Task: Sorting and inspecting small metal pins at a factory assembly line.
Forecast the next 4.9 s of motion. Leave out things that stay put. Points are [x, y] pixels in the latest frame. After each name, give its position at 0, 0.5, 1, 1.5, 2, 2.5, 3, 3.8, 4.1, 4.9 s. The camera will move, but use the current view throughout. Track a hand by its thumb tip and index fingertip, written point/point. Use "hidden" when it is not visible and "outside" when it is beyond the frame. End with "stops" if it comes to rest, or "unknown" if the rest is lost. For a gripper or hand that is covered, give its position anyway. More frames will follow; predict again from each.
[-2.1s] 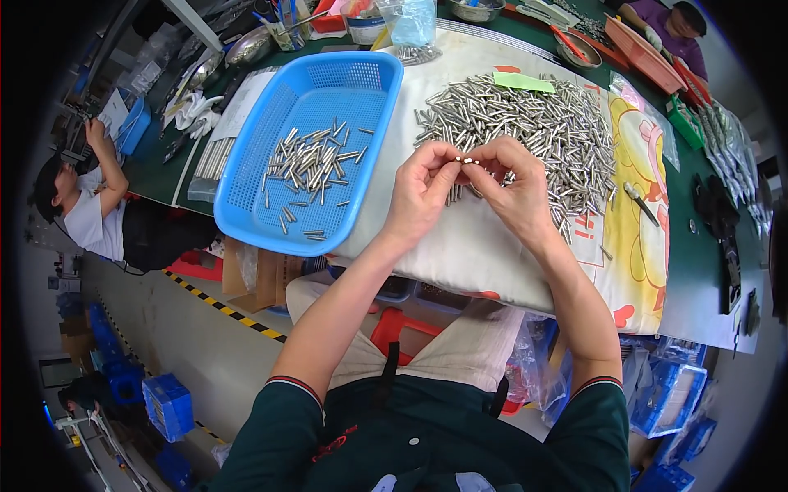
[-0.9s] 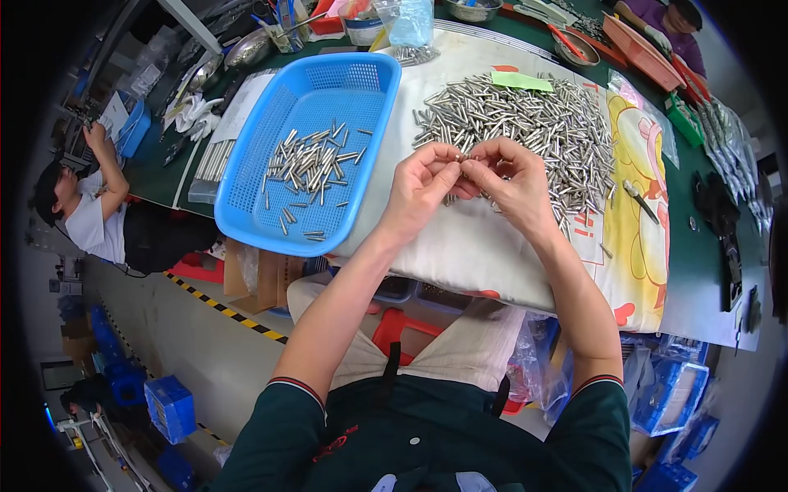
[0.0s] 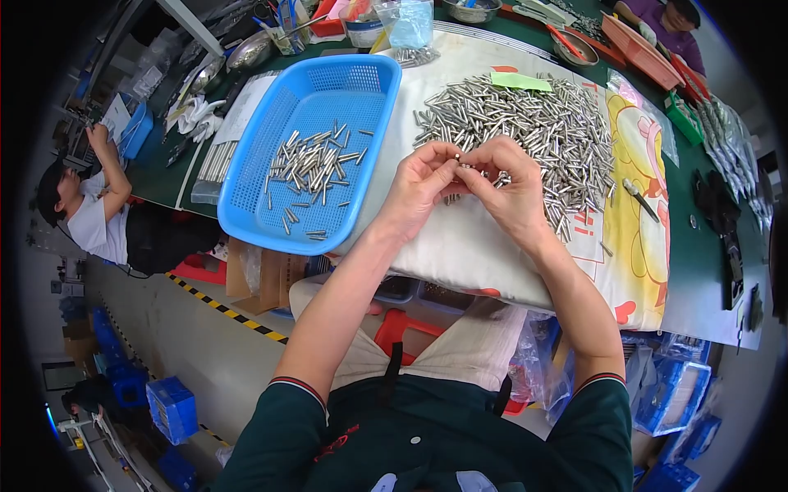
small bunch of metal pins: [462, 162] [466, 165] [465, 163] [455, 179] hidden hidden hidden [443, 190] [444, 185] [441, 177]
left hand: [451, 160]/[459, 154] [451, 163]/[460, 157] [452, 161]/[463, 159] [445, 157]/[463, 167] [448, 161]/[459, 164] [449, 164]/[457, 166] [449, 165]/[457, 170] [449, 162]/[461, 175] [447, 159]/[458, 173] [437, 153]/[449, 168]
right hand: [461, 170]/[464, 163] [460, 170]/[467, 165] [459, 170]/[466, 163] [452, 181]/[462, 174] [460, 170]/[466, 165] [456, 172]/[465, 169] [456, 168]/[469, 166] [476, 141]/[480, 144] [443, 63]/[444, 64] [432, 69]/[430, 68]

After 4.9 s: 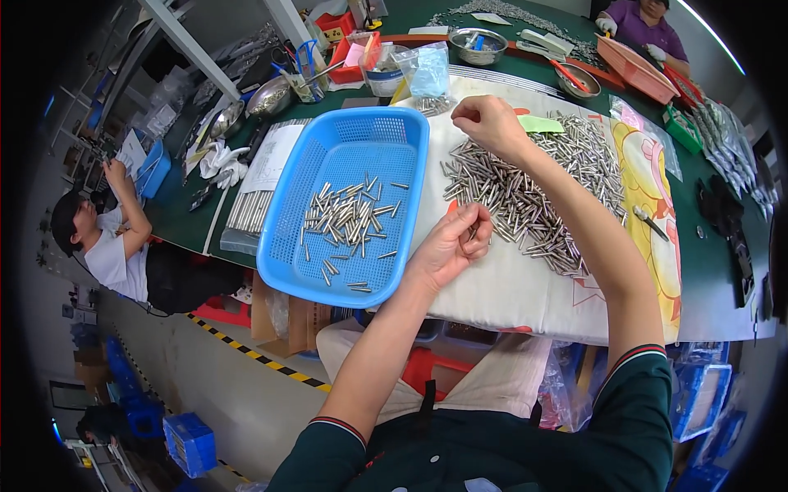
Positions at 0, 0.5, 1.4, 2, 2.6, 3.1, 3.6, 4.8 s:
small bunch of metal pins: [474, 229] [467, 236] [481, 224] [490, 216] [487, 229] [489, 224] [502, 222] [497, 214]
left hand: [469, 207]/[481, 221] [462, 208]/[478, 211] [469, 199]/[491, 204] [497, 222]/[503, 202] [502, 237]/[503, 198] [506, 236]/[511, 211] [494, 227]/[497, 208] [495, 227]/[497, 207]
right hand: [455, 121]/[452, 119] [438, 137]/[442, 137] [480, 237]/[475, 226] [499, 216]/[496, 206] [493, 227]/[490, 222] [495, 220]/[495, 220] [497, 205]/[491, 210] [496, 198]/[493, 206]

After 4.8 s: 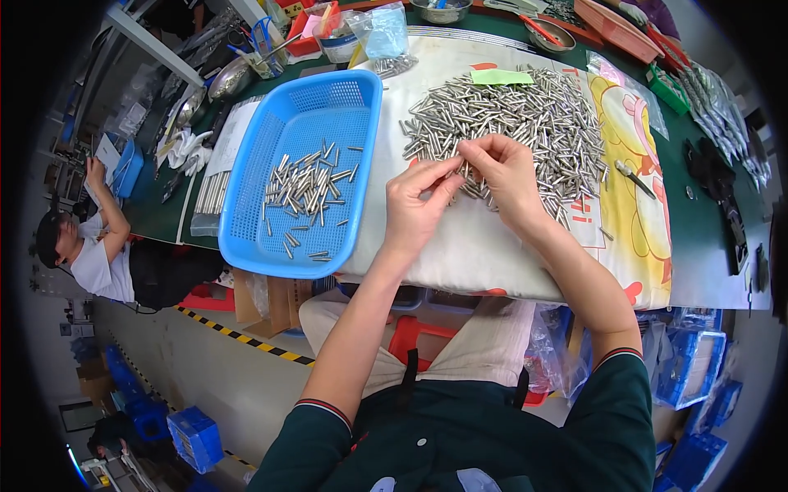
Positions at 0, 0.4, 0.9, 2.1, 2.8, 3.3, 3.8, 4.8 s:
small bunch of metal pins: [458, 167] [450, 165] [439, 161] [411, 212] hidden hidden hidden hidden
left hand: [457, 181]/[457, 158] [444, 173]/[448, 159] [442, 172]/[438, 165] [396, 212]/[402, 197] [435, 215]/[435, 197] [424, 214]/[425, 210] [435, 205]/[445, 193] [425, 201]/[435, 195]
right hand: [456, 150]/[454, 159] [453, 150]/[455, 154] [445, 170]/[441, 152] [456, 165]/[454, 160] [454, 196]/[449, 186] [467, 191]/[464, 189] [473, 188]/[474, 185] [480, 212]/[482, 206]

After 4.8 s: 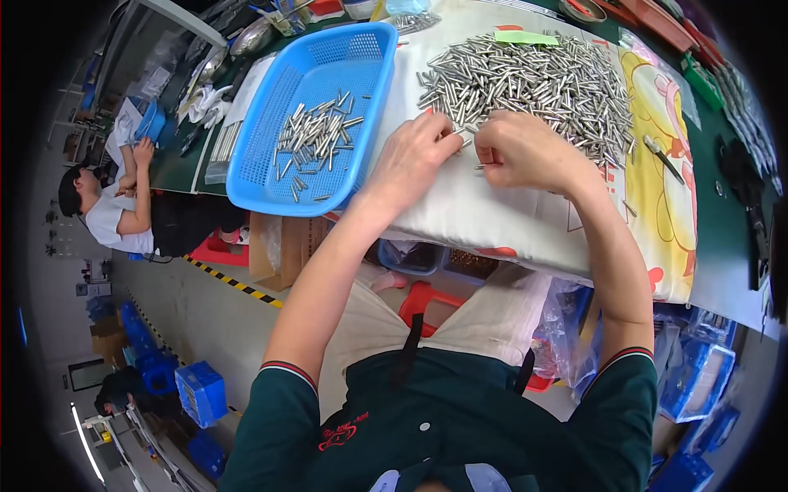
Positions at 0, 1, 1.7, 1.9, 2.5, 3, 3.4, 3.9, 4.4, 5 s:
small bunch of metal pins: [480, 167] [483, 169] [473, 129] [487, 106] [475, 156] [452, 117] stops
left hand: [438, 151]/[449, 146] [458, 168]/[463, 163] [444, 127]/[440, 124] [436, 130]/[435, 127] [450, 129]/[450, 124] [445, 120]/[450, 116] stops
right hand: [495, 166]/[498, 160] [497, 167]/[499, 164] [482, 123]/[487, 118] [493, 107]/[496, 101] [485, 154]/[486, 148] [462, 127]/[462, 116] [461, 128]/[464, 119] [461, 129]/[466, 120] [461, 129]/[463, 120] [456, 128]/[456, 115]

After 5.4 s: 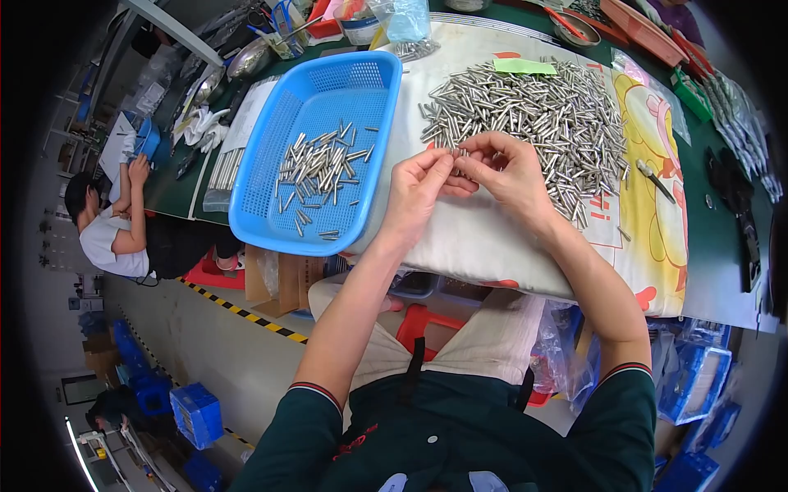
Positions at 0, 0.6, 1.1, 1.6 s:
left hand: [447, 158]/[462, 157] [454, 165]/[462, 154] [465, 175]/[458, 151] [472, 182]/[465, 143]
right hand: [458, 164]/[458, 151] [463, 160]/[462, 154] [464, 153]/[463, 157] [472, 138]/[472, 158]

